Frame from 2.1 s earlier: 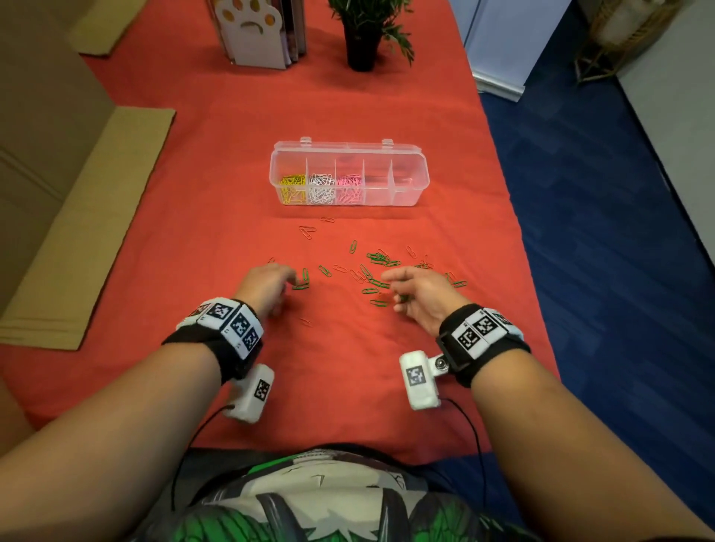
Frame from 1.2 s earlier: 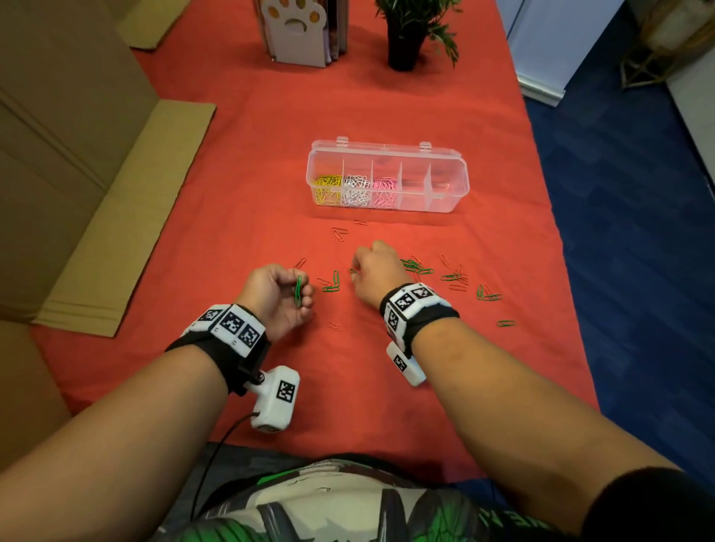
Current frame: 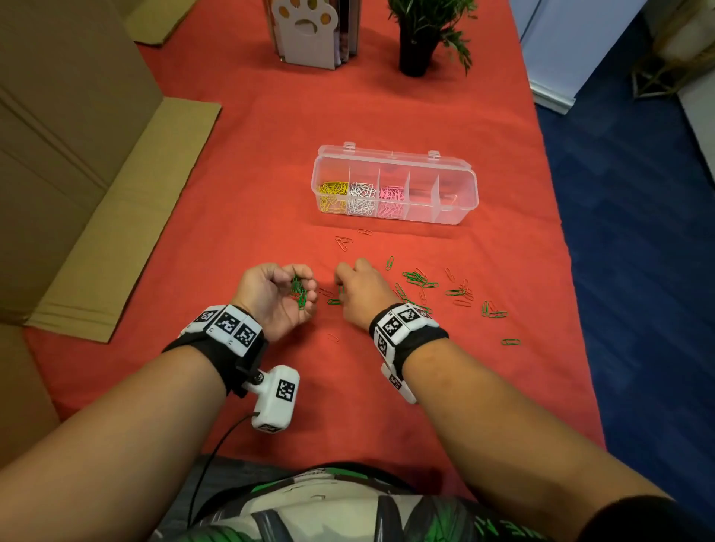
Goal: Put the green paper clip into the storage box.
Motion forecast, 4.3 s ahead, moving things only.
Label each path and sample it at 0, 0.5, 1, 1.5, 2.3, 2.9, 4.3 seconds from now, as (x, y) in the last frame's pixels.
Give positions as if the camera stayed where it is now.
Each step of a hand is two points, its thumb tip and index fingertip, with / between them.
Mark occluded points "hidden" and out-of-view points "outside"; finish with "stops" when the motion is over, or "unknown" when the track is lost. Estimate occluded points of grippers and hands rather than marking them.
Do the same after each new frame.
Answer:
bunch of green paper clips: (298, 292) (325, 289) (349, 286) (357, 284) (369, 281) (388, 295) (383, 274)
bunch of green paper clips: (417, 278) (424, 277) (440, 276) (449, 278) (464, 282) (481, 295) hidden
left hand: (291, 278)/(309, 277) (349, 298)/(344, 300) (353, 269)/(357, 271) (393, 260)/(390, 259) (375, 267)/(382, 273) (393, 263)/(404, 276) (375, 263)/(386, 264)
right hand: (343, 295)/(341, 282) (412, 273)/(414, 265) (433, 260)/(431, 255) (421, 280)/(418, 275) (443, 281)/(448, 273) (475, 275)/(475, 277) (433, 300)/(436, 284)

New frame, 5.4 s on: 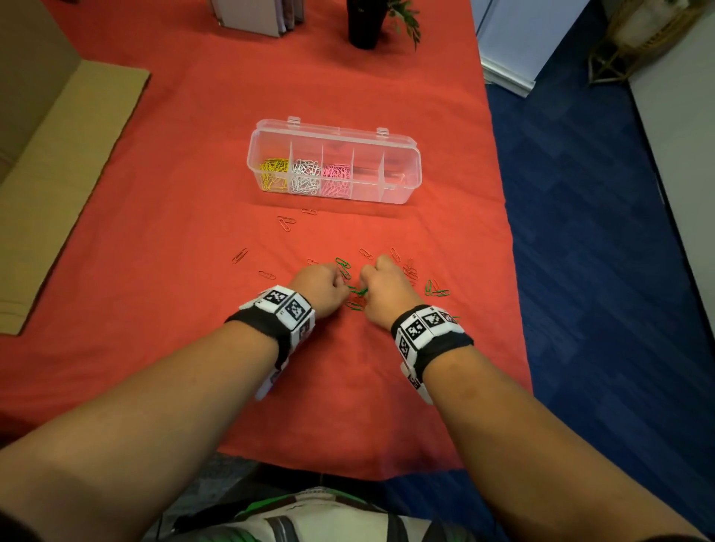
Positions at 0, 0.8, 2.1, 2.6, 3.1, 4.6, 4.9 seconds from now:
bunch of green paper clips: hidden hidden (311, 280) hidden hidden (355, 233) (350, 240)
left hand: (341, 282)/(337, 287) (354, 264)/(351, 259) (325, 256)/(329, 264) (356, 310)/(351, 301) (320, 288)/(319, 292) (353, 223)/(383, 206) (349, 216)/(375, 215)
right hand: (372, 295)/(364, 284) (410, 267)/(398, 256) (368, 285)/(367, 287) (384, 291)/(378, 291) (361, 296)/(357, 287) (372, 204)/(362, 193) (364, 217)/(363, 213)

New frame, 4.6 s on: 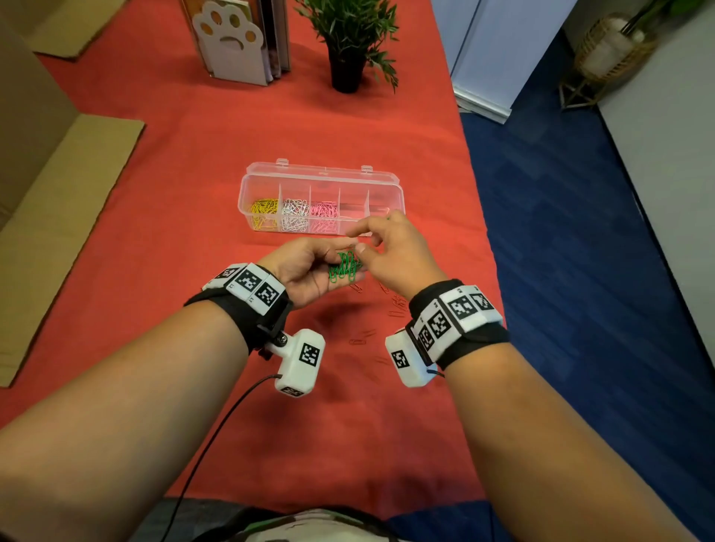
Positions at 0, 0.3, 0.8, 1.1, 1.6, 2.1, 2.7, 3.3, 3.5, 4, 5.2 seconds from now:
bunch of green paper clips: (344, 267) (340, 274) (328, 282) (324, 277) (355, 213) stops
bunch of green paper clips: hidden hidden hidden hidden (411, 284) (384, 192) (346, 211) hidden hidden hidden hidden
small bunch of green paper clips: (427, 323) (427, 323) (427, 323) (427, 323) (427, 323) (427, 323) (427, 323) (427, 323) (427, 323) (421, 320) (448, 320)
left hand: (339, 263)/(368, 245) (336, 256)/(361, 254) (330, 266)/(346, 266) (325, 263)/(339, 265) (360, 172)/(362, 172) (287, 273)/(294, 256) (309, 299)/(314, 285) (357, 353)/(373, 337) (354, 352)/(365, 347) (354, 323)/(367, 326) (333, 312)/(342, 311)
right hand: (357, 245)/(347, 234) (350, 256)/(349, 253) (372, 244)/(370, 254) (391, 270)/(376, 266) (413, 297)/(395, 283) (383, 205)/(365, 192) (405, 232)/(388, 228) (439, 347)/(441, 342) (443, 339)/(440, 333) (430, 327)/(432, 319) (442, 297)/(429, 301)

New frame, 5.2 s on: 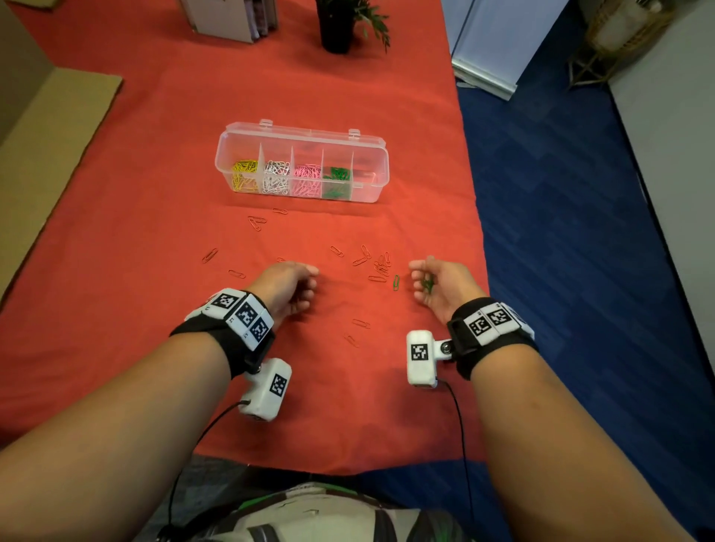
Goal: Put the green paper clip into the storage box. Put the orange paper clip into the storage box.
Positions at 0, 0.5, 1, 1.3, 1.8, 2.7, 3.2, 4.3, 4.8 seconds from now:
small bunch of green paper clips: (428, 284) (408, 275) (387, 267) (360, 222) (321, 167) hidden hidden hidden hidden
bunch of orange paper clips: hidden hidden hidden (234, 281) hidden hidden hidden hidden (190, 250)
left hand: (310, 272)/(318, 270) (298, 269)/(308, 269) (272, 275)/(284, 264) (238, 261)/(252, 254) (220, 247)/(227, 243) (213, 271)/(223, 271) (218, 316)/(226, 307) (235, 270)/(228, 270) (184, 228)/(198, 229)
right hand: (423, 261)/(409, 265) (392, 276)/(407, 278) (377, 248)/(371, 241) (358, 212)/(345, 202) (334, 152)/(325, 133) (344, 335)/(355, 321) (346, 299)/(328, 302) (310, 272)/(306, 266) (284, 242)/(281, 244)

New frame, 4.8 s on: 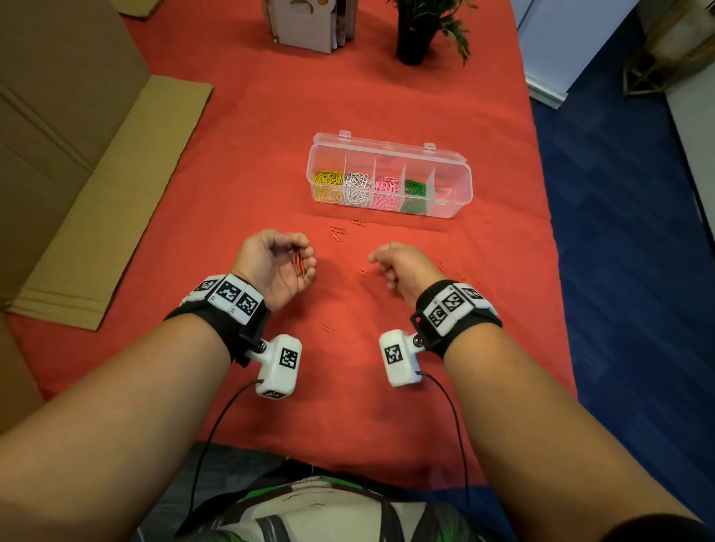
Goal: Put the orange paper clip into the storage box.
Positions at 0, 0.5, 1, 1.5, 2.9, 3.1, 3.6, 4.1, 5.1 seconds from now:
bunch of orange paper clips: (297, 263) (301, 273) (305, 284) (309, 295) (340, 268) (339, 262) (338, 247) (336, 234) (375, 268)
left hand: (293, 242)/(306, 243) (298, 262)/(294, 257) (303, 269)/(298, 272) (313, 278)/(322, 284) (339, 249)/(356, 255) (347, 230)/(353, 238) (346, 234)/(337, 240) (342, 213)/(350, 214) (385, 255)/(390, 257)
right hand: (372, 256)/(372, 259) (372, 274)/(368, 267) (420, 265)/(419, 267) (414, 272)/(416, 264) (448, 274)/(443, 269) (437, 275)/(444, 260) (436, 256)/(429, 252) (450, 252)/(443, 247) (473, 279)/(471, 266)

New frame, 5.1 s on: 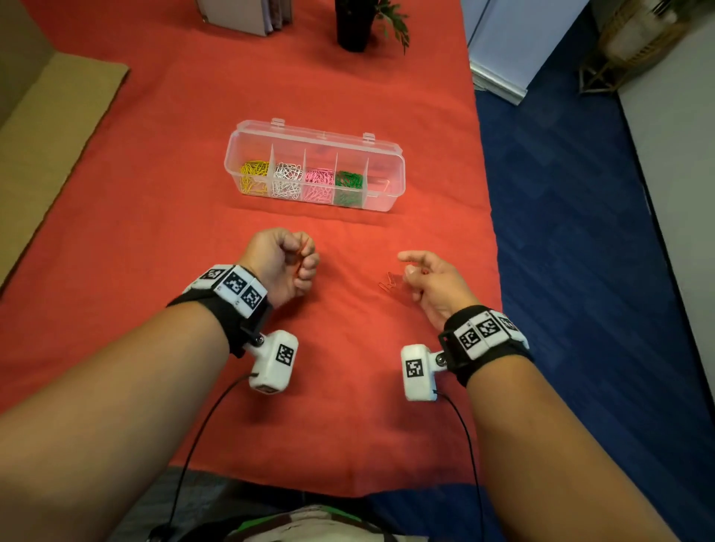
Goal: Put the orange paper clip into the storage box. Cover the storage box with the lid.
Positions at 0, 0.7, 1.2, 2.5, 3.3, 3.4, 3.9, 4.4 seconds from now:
clear plastic storage box with hinged lid: (315, 169) (315, 169) (315, 169) (315, 169) (316, 166) (314, 167) (313, 207) (316, 217)
bunch of orange paper clips: (299, 264) hidden hidden (373, 156) (375, 183) stops
left hand: (299, 250)/(306, 252) (385, 291)/(388, 280) (353, 292)/(350, 303) (386, 144)/(382, 141) (226, 165)/(214, 153) (225, 163)/(209, 149) (218, 187)/(226, 173) (220, 212)/(224, 187)
right hand: (405, 273)/(400, 260) (424, 280)/(415, 275) (397, 284)/(399, 274) (415, 275)/(406, 262) (388, 173)/(375, 157) (399, 174)/(387, 149) (408, 201)/(403, 201) (409, 224)/(404, 193)

